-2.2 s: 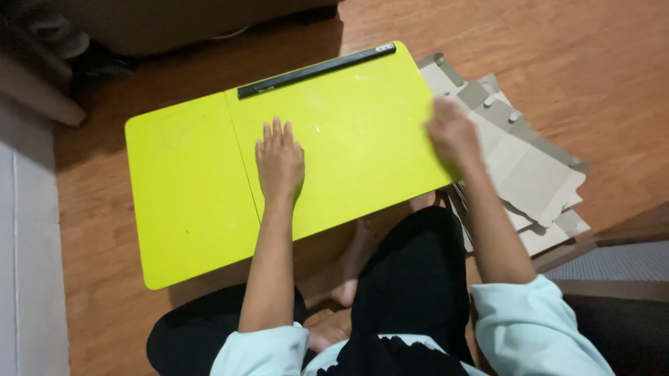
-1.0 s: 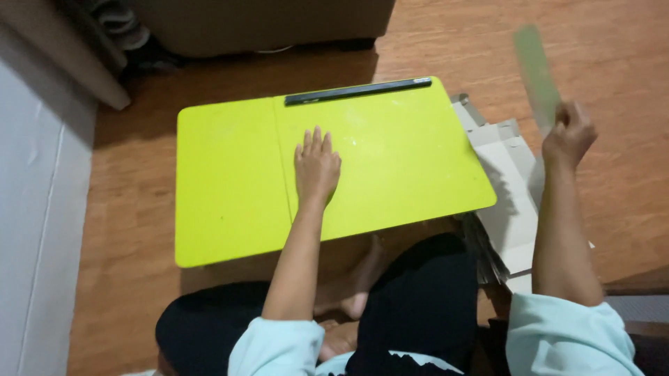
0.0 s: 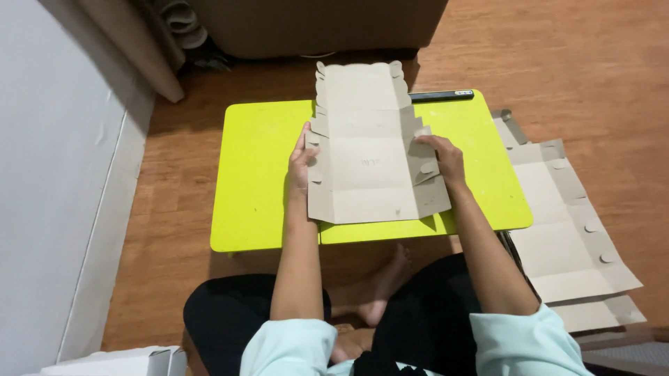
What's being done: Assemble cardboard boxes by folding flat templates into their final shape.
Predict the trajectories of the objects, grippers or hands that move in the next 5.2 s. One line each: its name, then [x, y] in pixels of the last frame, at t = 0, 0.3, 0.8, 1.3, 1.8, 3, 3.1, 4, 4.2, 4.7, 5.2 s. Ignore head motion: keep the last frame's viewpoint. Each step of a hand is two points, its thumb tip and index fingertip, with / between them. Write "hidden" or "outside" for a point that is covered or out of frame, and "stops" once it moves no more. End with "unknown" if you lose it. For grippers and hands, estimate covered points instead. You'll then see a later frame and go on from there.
cardboard box template: [366, 146] [355, 147] [363, 146] [361, 144] [346, 141] [347, 147] [348, 147] [356, 165] [364, 165] [357, 165] [359, 167]
left hand: [318, 149]/[308, 123] [303, 162]/[293, 128] [310, 150]/[303, 127] [314, 155]/[283, 125] [346, 227]/[347, 191] [343, 185]/[345, 181] [370, 226]/[370, 195] [340, 272]/[332, 224] [337, 271]/[335, 223] [326, 250]/[326, 223] [314, 220]/[301, 203]
right hand: [425, 150]/[417, 138] [439, 147]/[429, 123] [428, 149]/[430, 128] [447, 148]/[443, 129] [388, 232]/[379, 184] [395, 183]/[391, 157] [383, 187]/[378, 160] [398, 221]/[414, 193] [337, 260]/[349, 222] [399, 231]/[411, 201] [406, 213]/[411, 201]

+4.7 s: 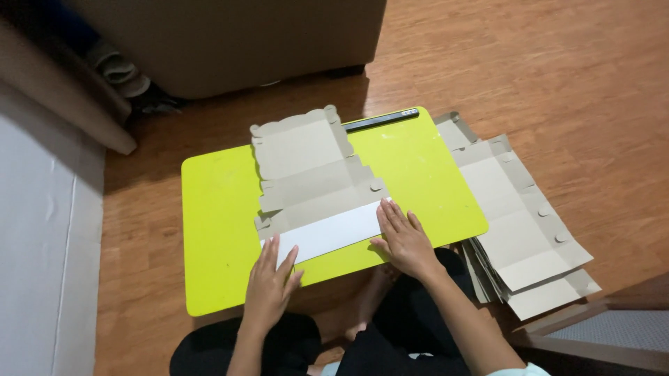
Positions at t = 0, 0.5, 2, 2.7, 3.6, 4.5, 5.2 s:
cardboard box template: [314, 186] [317, 185] [328, 207] [331, 202] [325, 210] [320, 208] [326, 216]
left hand: [301, 273]/[296, 245] [284, 244]/[268, 229] [290, 234]/[271, 205] [341, 253]/[335, 217] [281, 269]/[279, 259] [337, 245]/[323, 218] [337, 232]/[325, 212]
right hand: [372, 239]/[379, 206] [376, 220]/[380, 205] [377, 194]/[392, 176] [336, 219]/[327, 201] [327, 237]/[328, 212] [320, 167]/[312, 148] [327, 178]/[320, 172]

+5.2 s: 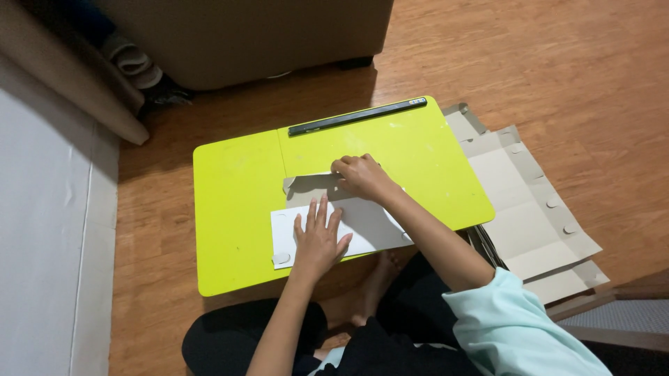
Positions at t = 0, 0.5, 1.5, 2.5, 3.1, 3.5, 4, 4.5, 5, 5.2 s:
cardboard box template: [340, 216] [338, 216] [339, 219] [339, 206] [344, 209] [344, 205] [347, 201] [351, 206] [344, 203] [345, 201]
left hand: [351, 233]/[339, 212] [338, 226]/[331, 204] [263, 192]/[268, 191] [332, 188]/[319, 166] [332, 190]/[323, 167] [365, 238]/[355, 212] [359, 253]/[360, 206] [371, 237]/[357, 205] [348, 257]/[351, 257] [366, 279]/[357, 257]
right hand: [342, 178]/[334, 171] [339, 199]/[331, 181] [337, 204]/[331, 185] [334, 192]/[339, 172] [377, 168]/[390, 151] [347, 173]/[339, 158] [350, 156]/[344, 155] [365, 164]/[359, 160] [365, 129]/[362, 130] [360, 126]/[358, 121]

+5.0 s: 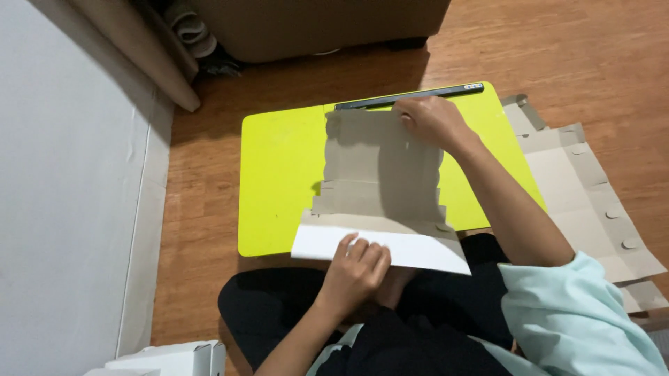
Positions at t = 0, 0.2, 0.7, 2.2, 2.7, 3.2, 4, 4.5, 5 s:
cardboard box template: [380, 193] [381, 192] [380, 212] stops
left hand: [379, 249]/[382, 249] [393, 274]/[386, 250] [380, 218]/[377, 192] [388, 195]/[381, 170] [348, 190]/[330, 169] [384, 207]/[379, 180] [381, 207]/[378, 186] [374, 208]/[357, 182] [374, 209]/[353, 182]
right hand: [411, 117]/[408, 119] [406, 114]/[404, 108] [403, 203]/[391, 197] [388, 189]/[405, 172] [412, 188]/[429, 169] [399, 180]/[410, 157] [370, 191]/[372, 172] [394, 181]/[396, 165] [403, 178]/[422, 156]

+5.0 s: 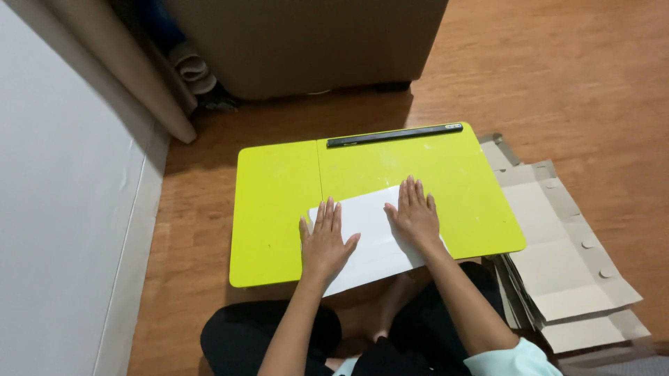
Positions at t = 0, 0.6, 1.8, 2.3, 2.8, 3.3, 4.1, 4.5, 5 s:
cardboard box template: [370, 237] [369, 239] [368, 251] [365, 251] [349, 238] [358, 236] [354, 206] stops
left hand: [359, 232]/[340, 207] [353, 233]/[334, 207] [364, 284]/[366, 239] [349, 216]/[361, 182] [319, 197]/[333, 191] [379, 243]/[363, 214] [381, 222]/[383, 205] [382, 219]/[384, 204] [377, 221]/[374, 200]
right hand: [387, 204]/[403, 184] [390, 215]/[399, 190] [421, 282]/[424, 241] [425, 277]/[434, 263] [446, 310]/[423, 308] [433, 234]/[426, 215] [381, 248]/[377, 228] [398, 177]/[407, 162] [365, 190]/[366, 177]

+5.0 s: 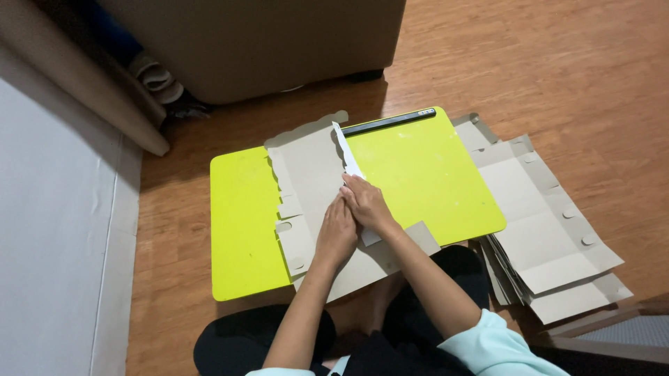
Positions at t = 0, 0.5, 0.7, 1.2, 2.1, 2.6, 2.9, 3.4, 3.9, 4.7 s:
left hand: [356, 220]/[352, 198] [360, 216]/[355, 189] [366, 212]/[353, 189] [367, 206]/[353, 186] [352, 209]/[354, 189] [358, 211]/[355, 189] [339, 211]/[338, 183] [281, 256]/[283, 243] [323, 229]/[303, 207] [357, 223]/[334, 204]
right hand: [342, 188]/[342, 176] [352, 189]/[351, 167] [384, 193]/[384, 172] [394, 255]/[395, 229] [355, 196]/[350, 186] [371, 216]/[366, 200] [352, 200]/[357, 183] [350, 201]/[353, 184] stops

